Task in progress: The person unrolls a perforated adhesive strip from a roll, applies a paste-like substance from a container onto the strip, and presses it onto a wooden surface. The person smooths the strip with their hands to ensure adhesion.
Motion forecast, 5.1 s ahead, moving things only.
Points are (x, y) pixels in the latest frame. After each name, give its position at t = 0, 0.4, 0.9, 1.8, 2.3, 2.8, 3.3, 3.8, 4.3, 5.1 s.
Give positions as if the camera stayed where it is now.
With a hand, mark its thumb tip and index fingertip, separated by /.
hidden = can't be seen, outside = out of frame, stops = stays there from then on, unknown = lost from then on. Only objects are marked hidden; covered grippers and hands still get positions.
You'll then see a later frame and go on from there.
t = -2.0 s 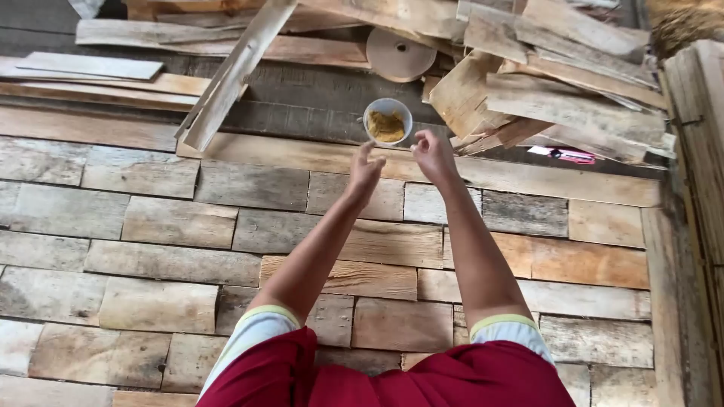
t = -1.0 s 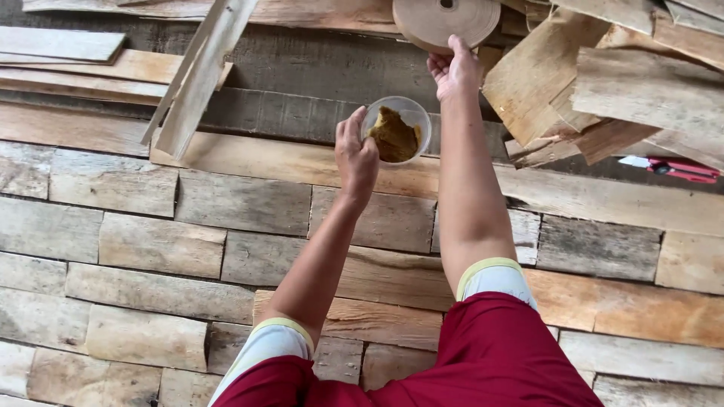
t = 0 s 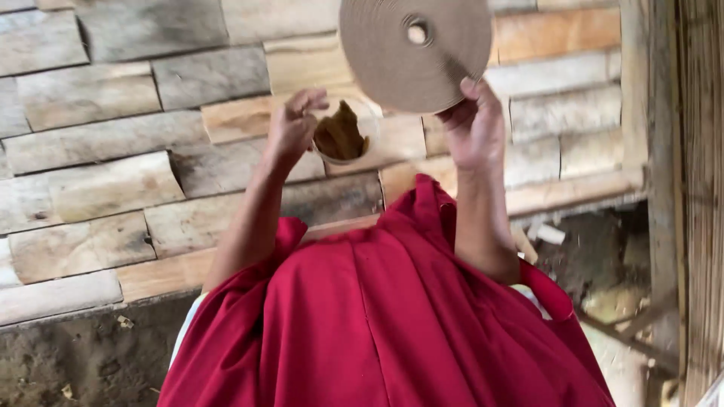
clear plastic tub with yellow-brown contents: (343, 131) (389, 181) (437, 156) (414, 141) (432, 150) stops
large roll of brown paper tape: (416, 34) (482, 154) (512, 153) (503, 147) (497, 146) (548, 154) (610, 188) (629, 167) (632, 133) (652, 94)
long perforated brown tape strip: hidden hidden hidden hidden hidden hidden hidden (595, 102) (576, 101) (594, 166)
left hand: (306, 125)/(324, 95) (355, 176)/(375, 145) (405, 159)/(414, 125) (395, 142)/(386, 124) (453, 171)/(460, 160) (497, 150)/(476, 119) (540, 161)/(528, 156) (529, 150)/(535, 119) (512, 116)/(542, 82) (539, 118)/(529, 47)
right hand: (465, 78)/(459, 63) (505, 173)/(502, 160) (517, 159)/(516, 157) (516, 142)/(522, 159) (489, 138)/(502, 106) (519, 144)/(529, 99) (591, 142)/(574, 115) (613, 100)/(596, 117) (561, 107)/(581, 77) (635, 147)/(580, 112)

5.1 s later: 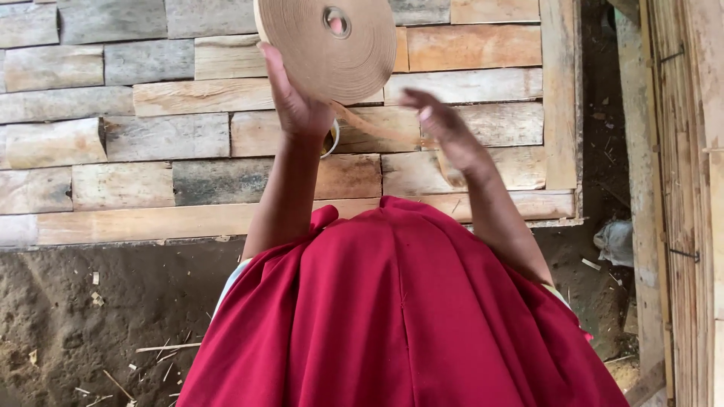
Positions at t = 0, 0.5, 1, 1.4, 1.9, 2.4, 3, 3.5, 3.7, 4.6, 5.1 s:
clear plastic tub with yellow-brown contents: (329, 137) (329, 137) (329, 137) (329, 137) (329, 137) (329, 137) (329, 137) (329, 137) (334, 134) (352, 121) (394, 123)
large roll of brown paper tape: (330, 25) (329, 39) (334, 38) (328, 37) (327, 43) (332, 49) (341, 67) (339, 72) (315, 60) (254, 92) (305, 103)
long perforated brown tape strip: (409, 140) (426, 137) (395, 175) (420, 181) (420, 165) (438, 143) (446, 149) (440, 145) (438, 145) (456, 153) (456, 153)
left hand: (261, 53)/(292, 5) (262, 56)/(304, 16) (274, 64)/(325, 20) (276, 63)/(324, 22) (266, 60)/(315, 19) (314, 88)/(294, 59) (352, 95)/(320, 52) (324, 83)/(308, 54) (323, 85)/(259, 57) (203, 106)/(222, 92) (261, 101)/(275, 96)
right hand: (424, 115)/(403, 90) (433, 143)/(439, 142) (368, 146)/(366, 145) (383, 131)/(388, 136) (405, 111)/(423, 67) (457, 149)/(444, 132) (353, 139)/(361, 143) (344, 141)/(353, 143) (355, 151)/(346, 161) (372, 135)/(369, 131) (415, 145)/(428, 138)

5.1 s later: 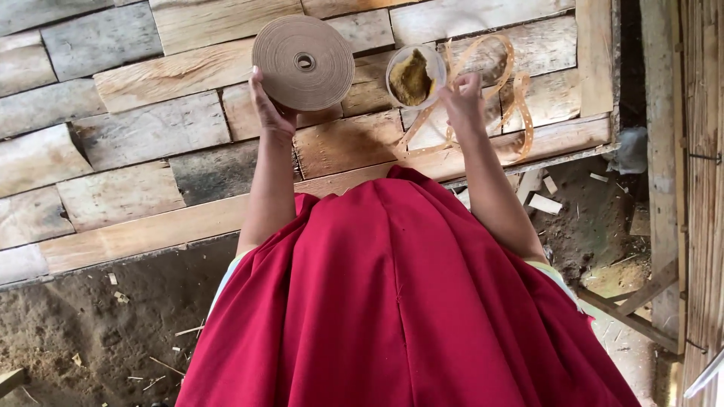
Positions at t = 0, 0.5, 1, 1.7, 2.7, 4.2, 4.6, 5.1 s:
long perforated brown tape strip: (492, 96) (505, 91) (465, 83) (454, 103) (517, 104) (670, 35) outside outside
left hand: (257, 72)/(267, 61) (269, 73)/(271, 80) (440, 98)/(444, 102) (394, 97)/(400, 106) (472, 116)/(468, 139) outside outside outside
right hand: (443, 95)/(456, 84) (460, 57)/(459, 52) (467, 16)/(467, 5) (414, 119)/(393, 86) (499, 71)/(486, 137) outside outside outside

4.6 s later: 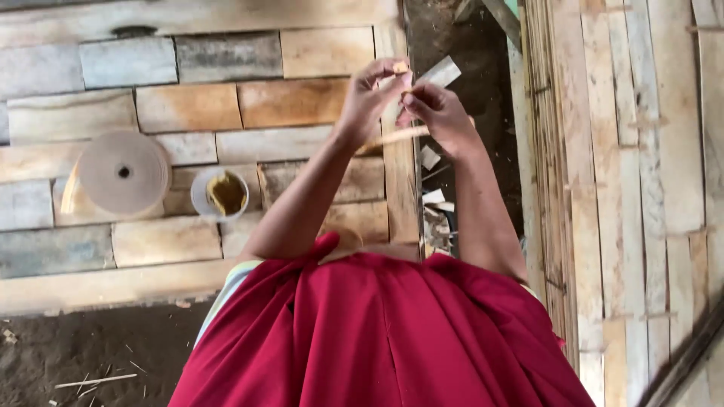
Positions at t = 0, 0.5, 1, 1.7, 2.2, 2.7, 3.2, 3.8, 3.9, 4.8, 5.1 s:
long perforated brown tape strip: (390, 138) (420, 89) (399, 146) (416, 111) (413, 40) (402, 124) (397, 140) stops
left hand: (408, 79)/(410, 76) (383, 62)/(370, 24) (388, 44)/(390, 18) (378, 42)/(391, 17) (403, 41)/(417, 10) (379, 34)/(377, 37) (374, 43)/(369, 45) (379, 35)/(371, 38) (375, 47)/(377, 36) (385, 46)/(382, 26) (378, 47)/(382, 27)
right hand: (402, 103)/(404, 106) (397, 23)/(395, 35) (393, 32)/(386, 34) outside/(395, 5) outside (392, 8)/(393, 5) (390, 22)/(399, 15) (373, 26)/(389, 20) (375, 24)/(389, 20) (386, 23)/(417, 12) (394, 15)/(411, 18)

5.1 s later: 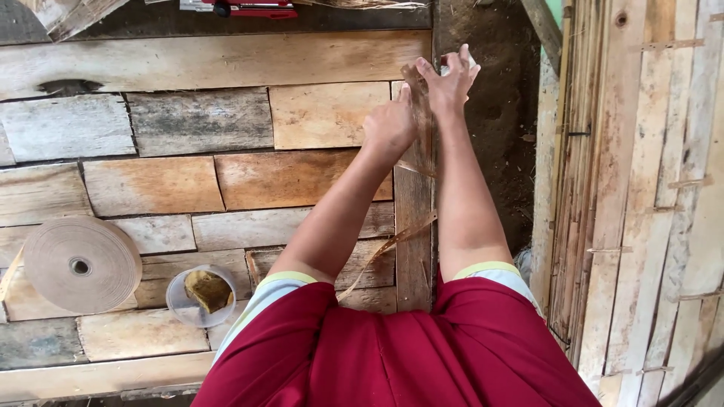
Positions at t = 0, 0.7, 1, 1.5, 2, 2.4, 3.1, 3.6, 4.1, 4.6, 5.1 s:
long perforated brown tape strip: (412, 231) (423, 273) (460, 384) outside (322, 347) (326, 330) (331, 328) (326, 324) (321, 310) (321, 309) outside
left hand: (398, 118)/(404, 85) (440, 187)/(429, 130) (451, 334)/(470, 344) outside (382, 363)/(394, 354) (398, 360)/(411, 356) (396, 351)/(407, 353) (414, 367)/(422, 341) (411, 357)/(425, 336) (411, 354)/(418, 331) (412, 374)/(417, 334)
right hand: (418, 59)/(439, 59) (440, 203)/(434, 164) (469, 357)/(466, 290) outside (438, 391)/(441, 399) (431, 355)/(430, 358) (429, 350)/(429, 355) (419, 342)/(420, 348) (415, 323)/(416, 327) (437, 330)/(436, 327) outside

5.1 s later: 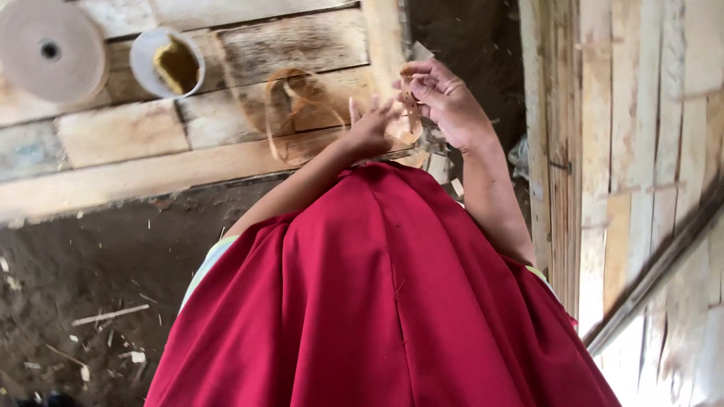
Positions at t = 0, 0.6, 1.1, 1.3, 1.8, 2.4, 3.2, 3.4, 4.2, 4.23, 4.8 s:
long perforated brown tape strip: (296, 102) (230, 116) (212, 99) (236, 93) (217, 104) (256, 92) (285, 103) (286, 103) (291, 110) (291, 110) (286, 107)
left hand: (401, 142)/(403, 109) (199, 115)/(215, 131) (143, 94)/(155, 103) (148, 90)/(153, 102) (41, 68)/(71, 111) (284, 125)/(297, 115) (367, 142)/(372, 149) (371, 141)/(371, 150) (376, 148)/(378, 159) stops
right hand: (411, 88)/(403, 74) (217, 29)/(202, 16) (147, 87)/(112, 64) (165, 104)/(145, 71) (184, 112)/(164, 78) (307, 70)/(303, 66) (399, 104)/(406, 106) (395, 104)/(403, 105) (411, 89)/(425, 86) (411, 83)/(421, 81) (352, 81)/(354, 53)

